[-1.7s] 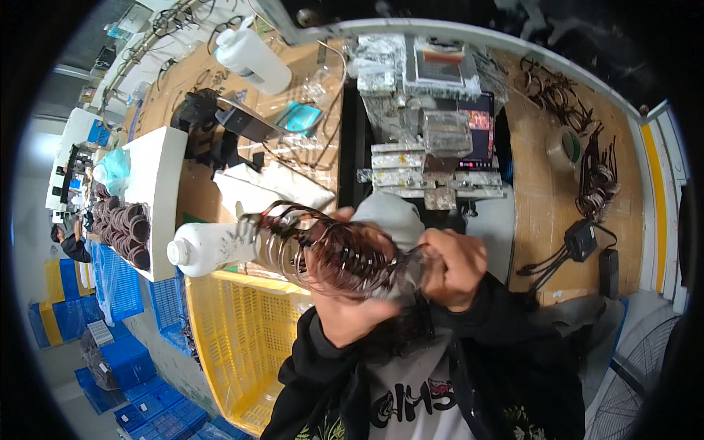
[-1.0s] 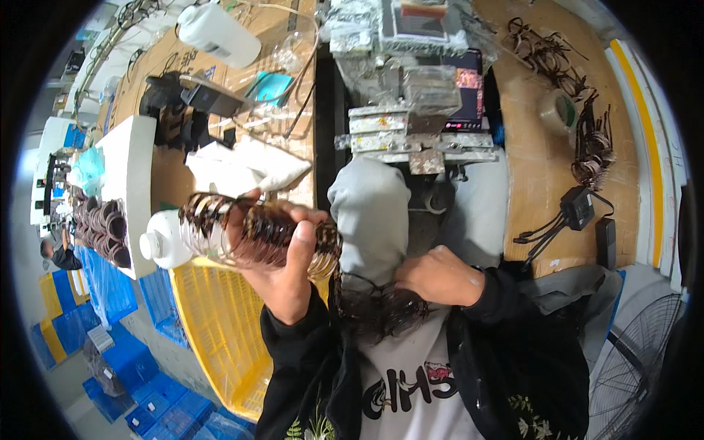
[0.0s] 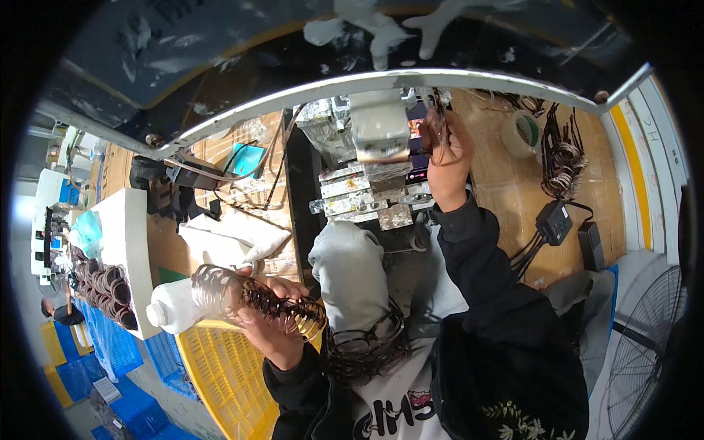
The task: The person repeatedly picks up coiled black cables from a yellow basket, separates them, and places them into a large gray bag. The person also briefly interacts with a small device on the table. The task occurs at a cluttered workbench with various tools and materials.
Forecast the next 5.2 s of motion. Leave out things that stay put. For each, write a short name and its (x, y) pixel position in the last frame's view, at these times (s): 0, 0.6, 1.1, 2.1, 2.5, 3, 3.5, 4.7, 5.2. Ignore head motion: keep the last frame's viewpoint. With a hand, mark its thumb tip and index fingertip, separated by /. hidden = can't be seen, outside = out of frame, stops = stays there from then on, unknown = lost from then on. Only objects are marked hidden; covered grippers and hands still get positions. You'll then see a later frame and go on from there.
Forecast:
bunch of brown eyeglass frames: (259, 301) (277, 281) (267, 290) (255, 302) (260, 300) (279, 291) (280, 304) (241, 325) (248, 384)
brown eyeglass frame: (438, 126) (360, 291) (337, 297) hidden hidden hidden hidden hidden hidden
brown eyeglass frame: hidden hidden hidden (454, 135) (440, 132) (382, 303) (406, 319) (311, 329) hidden
left hand: (231, 310)/(249, 265) (234, 332)/(259, 232) (341, 303)/(251, 242) (239, 305)/(226, 263) (231, 304)/(239, 259) (215, 302)/(276, 239) (217, 308)/(270, 245) (299, 386)/(242, 266) (251, 378)/(237, 373)
right hand: (431, 125)/(426, 116) (404, 263)/(394, 253) (374, 286)/(364, 277) (462, 135)/(444, 129) (435, 122)/(422, 116) (412, 261)/(410, 256) (441, 287)/(437, 287) (358, 308)/(331, 302) (419, 252)/(416, 240)

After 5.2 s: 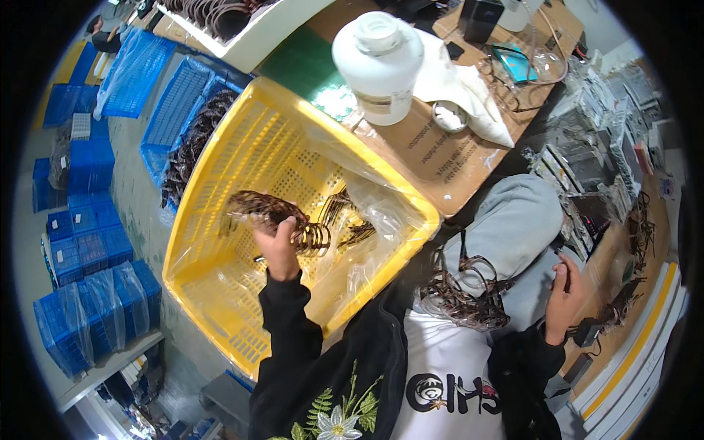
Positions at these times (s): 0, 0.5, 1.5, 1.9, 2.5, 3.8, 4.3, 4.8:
bunch of brown eyeglass frames: (277, 220) (348, 211) hidden hidden hidden hidden hidden hidden
pile of brown eyeglass frames: (464, 293) (464, 293) (460, 292) (460, 286) (510, 239) (528, 263) (599, 289) (599, 289)
brown eyeglass frame: hidden hidden hidden hidden hidden (621, 226) (597, 199) (516, 160)
brown eyeglass frame: hidden hidden hidden hidden hidden hidden (543, 236) (641, 264)
left hand: (290, 216)/(274, 198) (358, 199)/(349, 207) (375, 249)/(373, 223) (426, 317)/(411, 258) (480, 259)/(464, 192) (532, 215)/(527, 204) (593, 218)/(604, 184) (536, 174)/(535, 151)
right hand: (562, 264)/(561, 253) (537, 276)/(537, 269) (475, 316)/(487, 298) (507, 295)/(510, 286) (553, 246)/(552, 236) (627, 219)/(629, 208) (558, 242)/(565, 230) (633, 252)/(635, 242)

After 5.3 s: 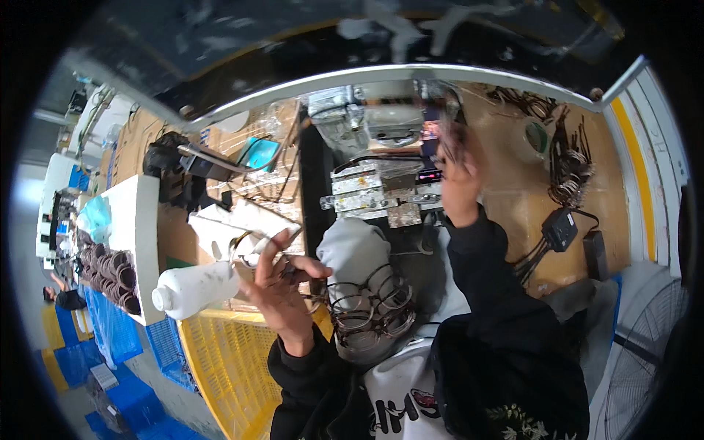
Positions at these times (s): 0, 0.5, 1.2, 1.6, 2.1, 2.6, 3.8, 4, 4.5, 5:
bunch of brown eyeglass frames: (269, 262) (273, 268) (265, 255) (270, 269) (284, 277) (250, 280) (293, 269) (288, 284) (261, 282) (256, 277)
brown eyeglass frame: (447, 134) (301, 264) hidden hidden hidden hidden hidden hidden hidden hidden
brown eyeglass frame: hidden hidden (488, 171) (448, 126) (348, 277) hidden hidden hidden hidden hidden
brown eyeglass frame: hidden hidden hidden hidden hidden (363, 296) (400, 248) (354, 278) hidden hidden
brown eyeglass frame: hidden hidden hidden hidden hidden hidden hidden hidden (386, 324) (430, 317)
left hand: (234, 290)/(282, 233) (329, 273)/(300, 239) (292, 250)/(284, 236) (280, 268)/(284, 244) (354, 282)/(302, 236) (252, 277)/(237, 248) (247, 314)/(312, 227) (375, 283)/(302, 241) (320, 269)/(266, 246) (313, 266)/(265, 245)
right hand: (446, 142)/(440, 130) (391, 264)/(388, 248) (486, 173)/(479, 161) (448, 126)/(437, 117) (374, 264)/(371, 247) (382, 281)/(382, 259) (411, 231)/(404, 221) (381, 255)/(374, 246) (407, 322)/(405, 312) (443, 292)/(439, 291)

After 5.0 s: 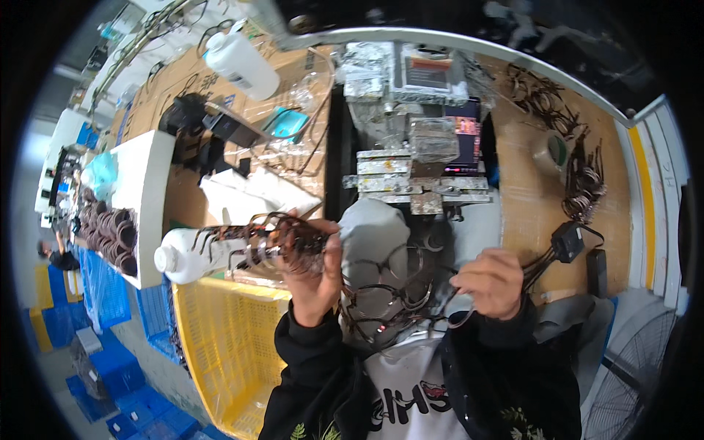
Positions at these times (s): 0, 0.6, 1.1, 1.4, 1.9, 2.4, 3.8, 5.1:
bunch of brown eyeglass frames: (275, 244) (285, 252) (302, 236) (305, 250) (275, 248) (291, 244) (280, 244) (331, 243)
brown eyeglass frame: (445, 306) (477, 122) (415, 248) (373, 255) hidden hidden hidden hidden
brown eyeglass frame: hidden hidden hidden hidden (490, 209) (475, 116) hidden hidden
brown eyeglass frame: hidden hidden hidden hidden hidden hidden (490, 236) (414, 268)
left hand: (335, 240)/(289, 212) (319, 246)/(283, 217) (237, 285)/(310, 205) (386, 264)/(300, 201) (271, 243)/(246, 210) (330, 243)/(280, 212) (306, 239)/(260, 209) (309, 260)/(339, 208)
right hand: (461, 282)/(458, 280) (479, 122)/(468, 112) (440, 226)/(436, 214) (402, 245)/(403, 230) (496, 196)/(488, 188) (470, 122)/(467, 111) (497, 222)/(493, 215) (441, 240)/(445, 231)

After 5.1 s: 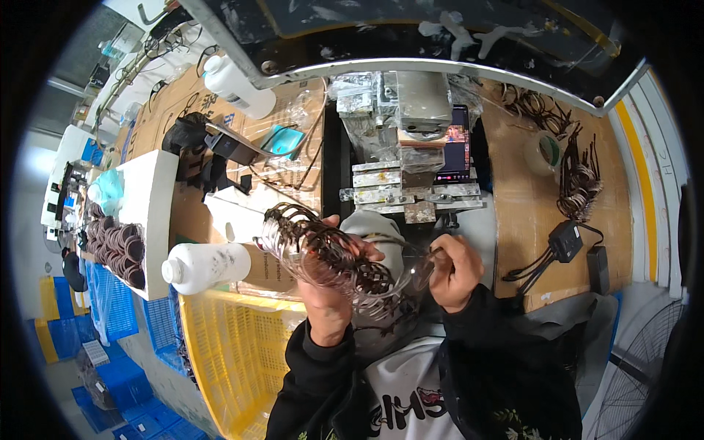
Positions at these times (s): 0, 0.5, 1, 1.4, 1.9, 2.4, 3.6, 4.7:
bunch of brown eyeglass frames: (324, 253) (307, 268) (285, 269) (309, 269) (335, 262) (329, 276) (241, 351) hidden
brown eyeglass frame: hidden hidden (522, 206) (465, 144) (478, 244) (443, 333) hidden hidden
left hand: (303, 269)/(333, 220) (311, 283)/(276, 223) (277, 271)/(253, 235) (335, 277)/(284, 242) (296, 272)/(315, 216) (269, 275)/(325, 223) (237, 356)/(217, 342) (321, 303)/(319, 306)
right hand: (433, 247)/(435, 237) (409, 294)/(410, 279) (515, 199)/(508, 195) (463, 130)/(447, 130) (481, 204)/(477, 198) (477, 277)/(479, 269) (427, 278)/(419, 266) (560, 335)/(560, 329)

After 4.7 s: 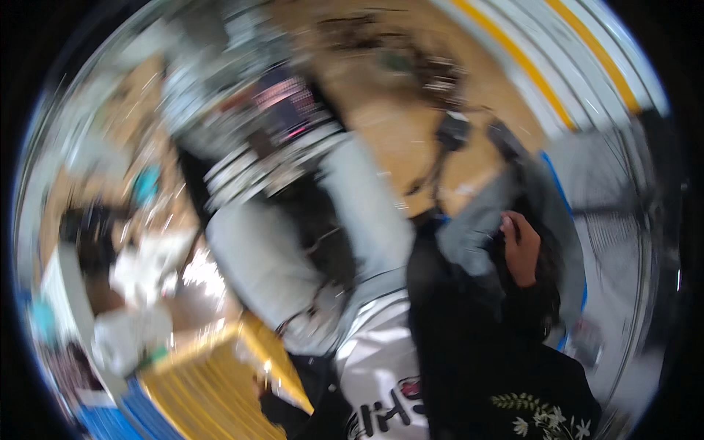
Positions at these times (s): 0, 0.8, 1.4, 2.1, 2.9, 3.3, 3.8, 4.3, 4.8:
large gray bag: (517, 236) (517, 236) (561, 256) (540, 232) (521, 230) (502, 255) (529, 276) (527, 291) (533, 291)
left hand: (264, 317)/(265, 320) (368, 248)/(363, 233) (488, 235)/(502, 213) (482, 213)/(479, 207) (423, 239)/(420, 230) (409, 261)/(404, 251) (449, 284)/(455, 280) (447, 246)/(455, 248) (453, 281)/(483, 270)
right hand: (507, 219)/(505, 214) (554, 275)/(553, 276) (548, 198)/(565, 186) (528, 163)/(525, 160) (528, 164)/(525, 162) (566, 182)/(571, 173) (536, 360)/(538, 367) (502, 399)/(493, 403) (525, 382)/(523, 380)

